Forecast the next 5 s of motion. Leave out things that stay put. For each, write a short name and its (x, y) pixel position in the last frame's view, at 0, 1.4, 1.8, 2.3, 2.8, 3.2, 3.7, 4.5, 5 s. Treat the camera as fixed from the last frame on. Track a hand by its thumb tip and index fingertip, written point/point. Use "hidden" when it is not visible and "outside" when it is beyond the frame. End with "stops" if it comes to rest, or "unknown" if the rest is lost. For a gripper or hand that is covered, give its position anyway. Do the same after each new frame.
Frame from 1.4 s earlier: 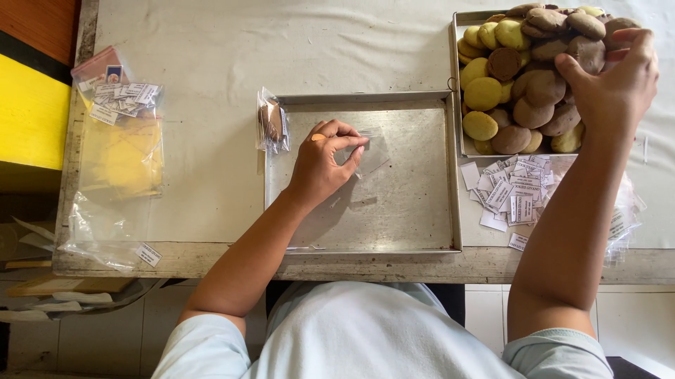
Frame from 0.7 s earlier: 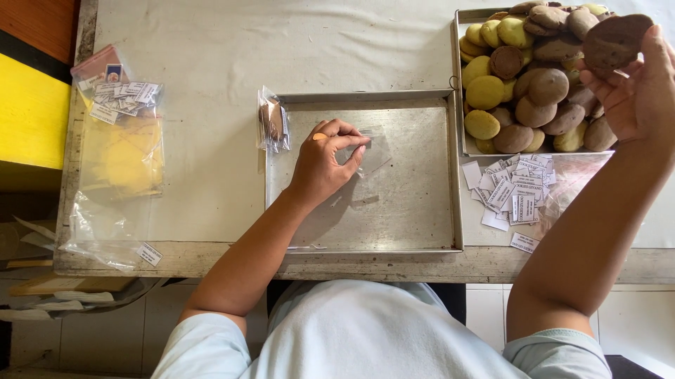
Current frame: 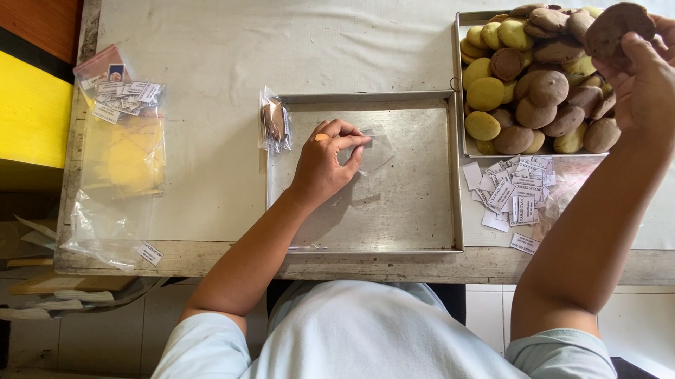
round brown cookie: (618, 33) (392, 148) (386, 145) (383, 144) (380, 140) (379, 141) (377, 144) (362, 145) (354, 148)
small clear labelled bag: (369, 154) (366, 139) (365, 141) (369, 142) (376, 142) (376, 143) (378, 147) (376, 139) (364, 135)
left hand: (362, 148)/(369, 140) (365, 166)/(382, 147) (368, 168)/(385, 151) (369, 167)/(386, 152) (374, 169)/(397, 154) (348, 137)/(353, 120) (357, 138)/(366, 123) (352, 138)/(363, 129) (355, 144)/(379, 143)
right hand: (628, 37)/(640, 20) (396, 152)/(405, 132) (390, 148)/(398, 132) (393, 149)/(399, 138) (392, 143)/(400, 136) (394, 140)/(405, 134) (390, 142)/(401, 133) (432, 121)/(435, 108) (560, 100)/(563, 64)

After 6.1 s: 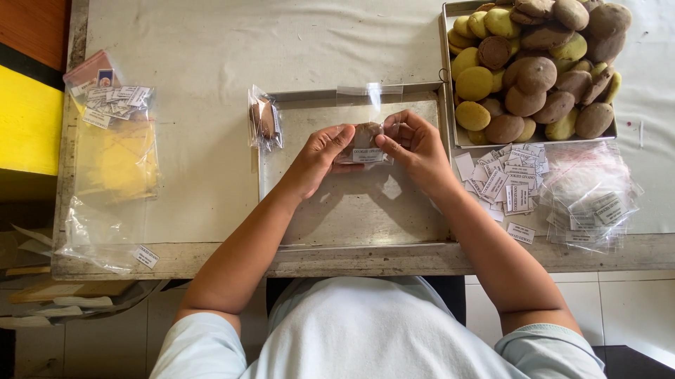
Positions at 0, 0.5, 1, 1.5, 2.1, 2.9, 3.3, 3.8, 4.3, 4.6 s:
round brown cookie: (364, 141) (367, 141) (368, 142) (369, 139) (365, 144) (369, 150) (374, 148) (385, 146) (376, 156) (366, 143)
small clear labelled bag: (368, 128) (370, 130) (368, 128) (369, 125) (365, 138) (369, 154) (374, 153) (384, 152) (377, 164) (368, 145)
left hand: (351, 126)/(371, 130) (350, 126)/(362, 126) (345, 124)/(339, 105) (354, 134)/(352, 118) (346, 133)/(350, 129) (345, 129)/(349, 139) (370, 159)/(368, 144) (367, 141)/(373, 154) (377, 162)/(375, 138) (366, 141)/(364, 126)
right hand: (374, 138)/(380, 127) (378, 125)/(384, 129) (393, 122)/(400, 111) (385, 132)/(391, 120) (384, 133)/(390, 126) (388, 131)/(392, 137) (391, 124)/(393, 132) (397, 118)/(402, 129) (377, 135)/(387, 141) (376, 137)/(389, 121)

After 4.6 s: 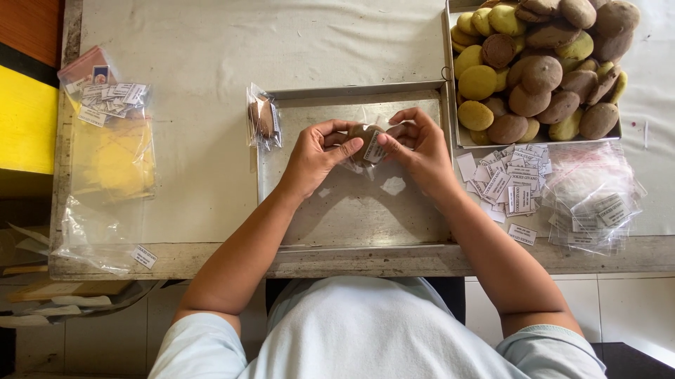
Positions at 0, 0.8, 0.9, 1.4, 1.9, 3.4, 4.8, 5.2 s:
round brown cookie: (366, 144) (372, 158) (370, 156) (364, 153) hidden (382, 165) (372, 151) (368, 159)
small clear labelled bag: (368, 146) (376, 160) (374, 158) (369, 149) (376, 143) (383, 171) (374, 157) (369, 164)
left hand: (367, 142)/(365, 127) (376, 162)/(378, 152) (375, 161)/(377, 152) (363, 162)/(368, 140) (363, 167)/(369, 149) (376, 176)/(379, 168) (368, 149)/(359, 137) (368, 161)/(363, 126)
right hand: (377, 137)/(390, 121) (377, 136)/(386, 127) (380, 133)/(389, 127) (371, 147)/(376, 142) (375, 141)/(384, 144) (385, 134)/(396, 143) (370, 150)/(388, 131) (370, 158)/(388, 129)

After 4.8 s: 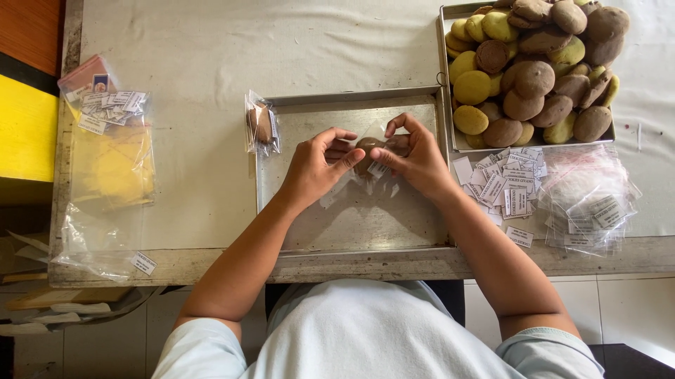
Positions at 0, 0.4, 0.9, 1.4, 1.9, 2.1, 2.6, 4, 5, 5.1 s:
round brown cookie: (369, 156) (365, 163) (279, 123) (277, 120) (279, 121) hidden hidden (271, 127) stops
small clear labelled bag: (371, 161) (367, 169) (282, 124) (281, 122) (282, 122) (283, 112) (283, 120) (273, 128) stops
thick stack of clear bags: (586, 198) (586, 198) (586, 198) (586, 198) (586, 198) (586, 198) (586, 198) (589, 202) (598, 200) (600, 201)
left hand: (366, 153)/(357, 142) (366, 165)/(360, 131) (280, 124)/(258, 91) (277, 120)/(247, 71) (271, 118)/(253, 79) (291, 137)/(289, 118) (297, 138)/(287, 103) (357, 166)/(366, 146) stops
right hand: (367, 154)/(385, 136) (367, 163)/(386, 133) (379, 137)/(402, 113) (380, 136)/(402, 117) (383, 136)/(403, 117) (382, 136)/(402, 118) (382, 136)/(402, 118) (589, 199)/(643, 194) (594, 194)/(590, 210) (597, 194)/(594, 209)

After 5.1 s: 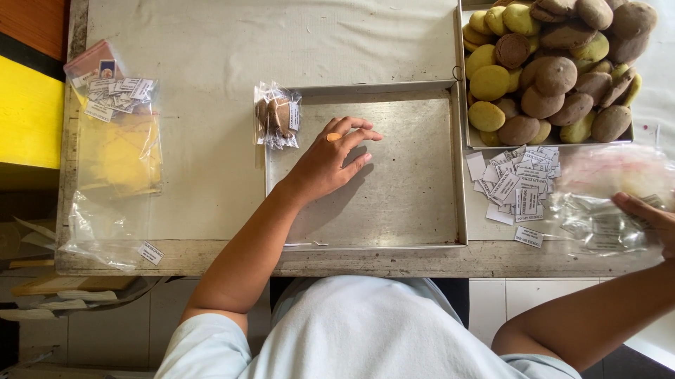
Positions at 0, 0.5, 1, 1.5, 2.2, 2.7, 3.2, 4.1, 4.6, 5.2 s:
thick stack of clear bags: (612, 200) (601, 196) (587, 192) (570, 186) (625, 164) (411, 73) (385, 74) stops
pair of clear labelled bags: hidden hidden hidden hidden hidden hidden hidden hidden (379, 158) (373, 172)
small clear labelled bag: hidden hidden hidden hidden hidden hidden hidden hidden (421, 114) (395, 132)
left hand: (367, 157)/(379, 140) (368, 158)/(380, 143) (392, 185)/(408, 172) (471, 223)/(493, 203) (463, 213)/(473, 200) (427, 240)/(445, 213) (358, 124)/(363, 112) (355, 116)/(372, 119) (365, 139)/(346, 117) (355, 150)/(358, 145)

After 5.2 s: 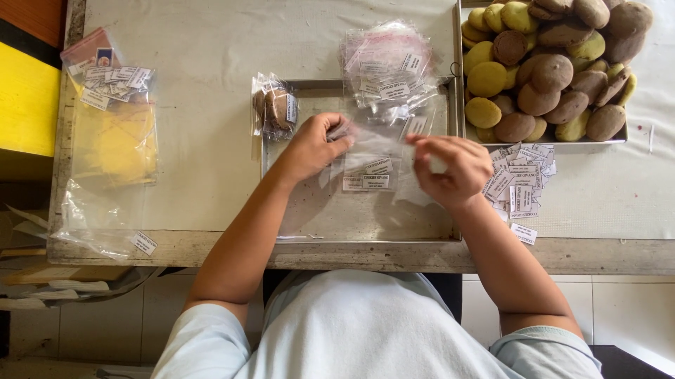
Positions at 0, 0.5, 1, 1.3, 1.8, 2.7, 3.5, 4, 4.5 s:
thick stack of clear bags: (387, 66) (387, 66) (385, 60) (389, 38) (443, 79) (598, 194) stops
pair of clear labelled bags: (369, 166) (348, 153) (321, 126) (327, 129) (345, 132) (360, 142) (346, 104) (343, 101) (360, 105)
small clear labelled bag: (392, 126) (356, 121) (333, 97) (342, 96) (358, 104) (390, 119) (402, 64) (405, 45) (405, 45)
left hand: (352, 144)/(355, 139) (344, 140)/(346, 103) (307, 103)/(306, 79) (314, 108)/(313, 83) (330, 114)/(328, 81) (359, 128)/(359, 97) (337, 100)/(321, 74) (340, 96)/(326, 93) (339, 97)/(327, 105)
right hand: (418, 150)/(418, 149) (370, 167)/(367, 154) (381, 114)/(371, 66) (427, 52)/(411, 30) unknown

